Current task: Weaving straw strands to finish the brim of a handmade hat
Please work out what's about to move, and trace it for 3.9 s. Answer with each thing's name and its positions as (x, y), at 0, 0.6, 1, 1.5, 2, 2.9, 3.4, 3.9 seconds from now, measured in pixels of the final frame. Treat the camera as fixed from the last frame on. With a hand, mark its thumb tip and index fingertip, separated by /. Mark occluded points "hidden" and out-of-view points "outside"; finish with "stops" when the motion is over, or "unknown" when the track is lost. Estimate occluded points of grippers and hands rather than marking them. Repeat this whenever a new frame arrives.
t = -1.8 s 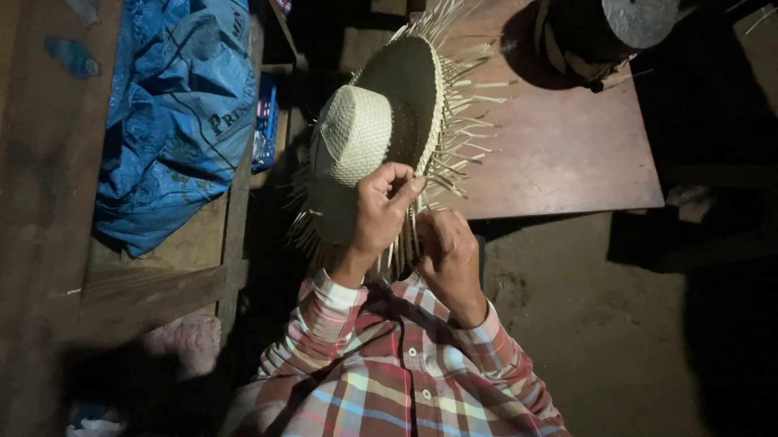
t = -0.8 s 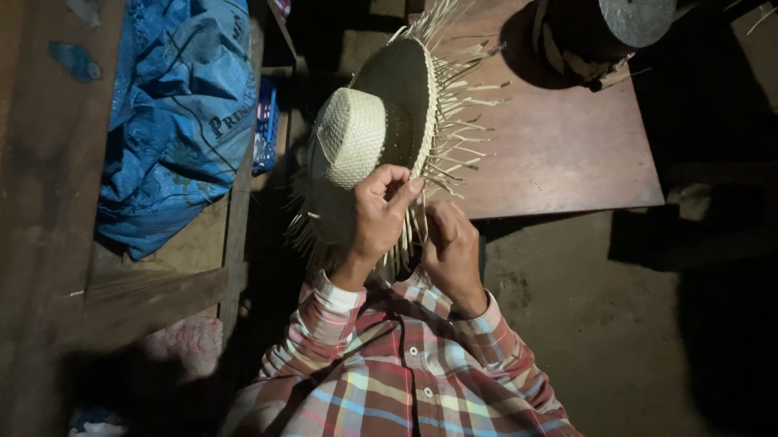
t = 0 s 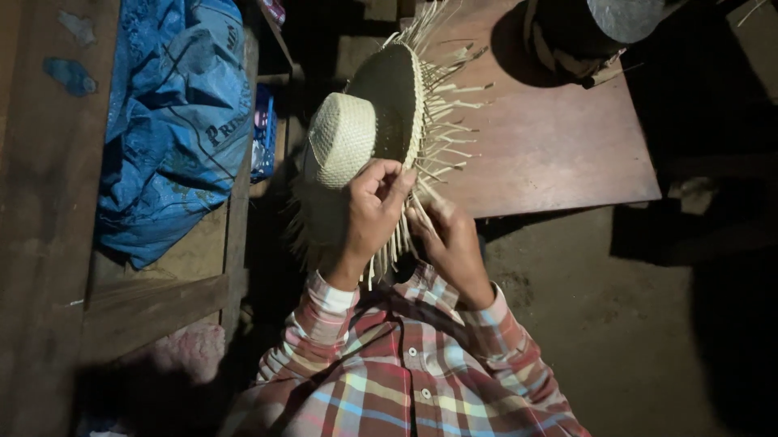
right hand: (405, 212)/(410, 213) (411, 217)/(414, 218) (410, 227)/(415, 236) (422, 249)/(422, 242) (408, 217)/(411, 207) (409, 213)/(407, 209) (415, 230)/(414, 229) (420, 222)/(415, 232)

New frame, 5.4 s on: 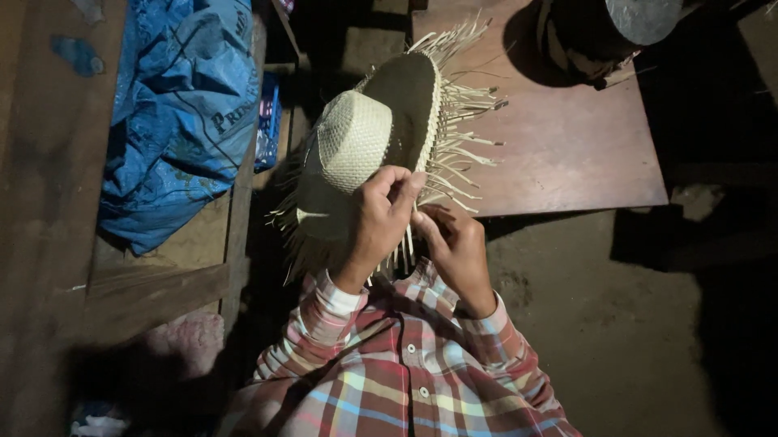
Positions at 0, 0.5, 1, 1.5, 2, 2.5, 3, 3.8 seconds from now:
left hand: (418, 175)/(416, 188) (422, 181)/(416, 190) (417, 172)/(417, 184) (424, 181)/(420, 190) (408, 164)/(412, 182) (410, 181)/(407, 186) (414, 172)/(409, 182) (403, 164)/(409, 185)
right hand: (407, 216)/(410, 211) (419, 228)/(418, 228) (412, 216)/(415, 226) (422, 225)/(420, 220) (432, 239)/(420, 232) (404, 210)/(404, 210) (410, 234)/(406, 232) (443, 353)/(428, 368)

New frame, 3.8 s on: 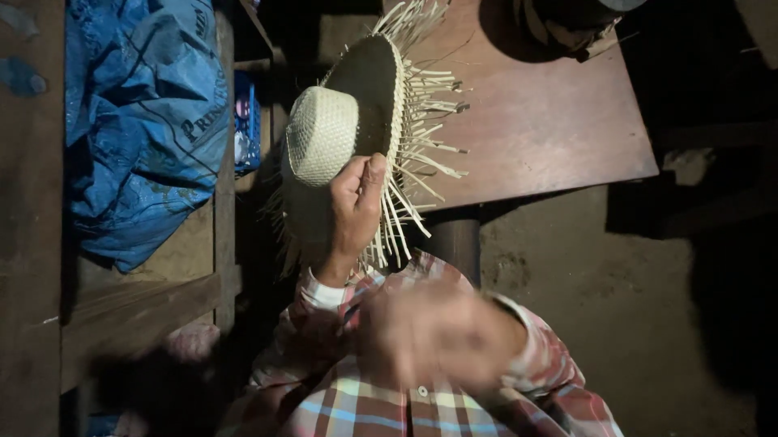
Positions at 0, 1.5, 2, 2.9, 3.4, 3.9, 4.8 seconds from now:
left hand: (377, 161)/(386, 181) (380, 163)/(386, 174) (387, 170)/(383, 179) (384, 166)/(389, 180) (380, 167)/(383, 178) (387, 177)/(385, 185) (381, 173)/(378, 179)
right hand: (420, 366)/(408, 379) (384, 206)/(390, 203) (396, 220)/(394, 216) (392, 200)/(395, 203) (381, 205)/(383, 197) (390, 216)/(393, 218) (383, 213)/(390, 202)

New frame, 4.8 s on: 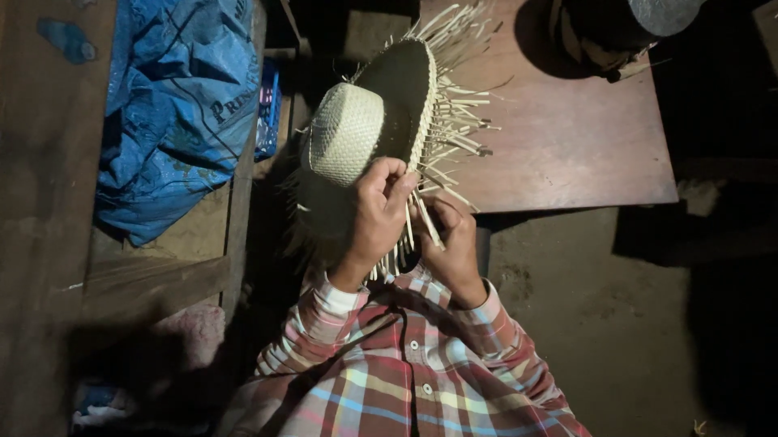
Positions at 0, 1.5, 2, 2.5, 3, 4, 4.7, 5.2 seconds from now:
right hand: (409, 211)/(416, 201) (396, 199)/(403, 192) (413, 217)/(423, 219) (420, 206)/(423, 207) (417, 223)/(426, 232) (418, 210)/(421, 211) (412, 204)/(413, 201) (423, 227)/(416, 214)

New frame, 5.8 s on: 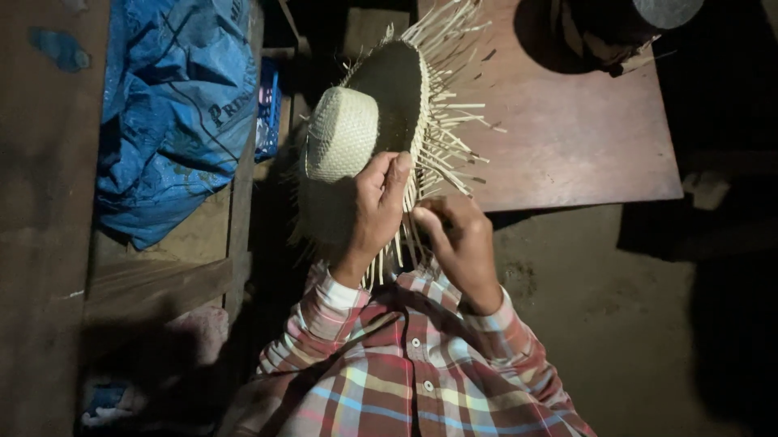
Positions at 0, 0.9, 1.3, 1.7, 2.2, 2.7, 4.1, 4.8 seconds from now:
left hand: (404, 155)/(414, 169) (404, 173)/(399, 179) (397, 161)/(405, 176) (407, 171)/(402, 176) (404, 168)/(400, 176) (396, 157)/(402, 173) (395, 156)/(399, 174) (399, 168)/(394, 178)
right hand: (410, 210)/(418, 207) (408, 215)/(410, 214) (419, 211)/(417, 211) (402, 208)/(415, 207) (404, 219)/(405, 218) (401, 206)/(410, 198) (410, 204)/(406, 200) (406, 219)/(403, 214)

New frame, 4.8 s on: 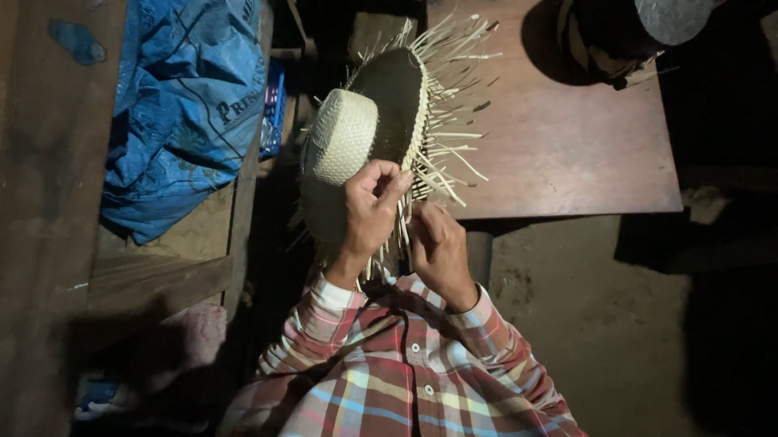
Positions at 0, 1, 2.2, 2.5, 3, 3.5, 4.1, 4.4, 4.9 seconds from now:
right hand: (414, 223)/(411, 218) (412, 222)/(413, 226) (402, 217)/(401, 202) (417, 236)/(407, 219) (411, 203)/(409, 205) (409, 219)/(409, 220) (452, 251)/(446, 244) (407, 209)/(412, 201) (423, 228)/(412, 214)

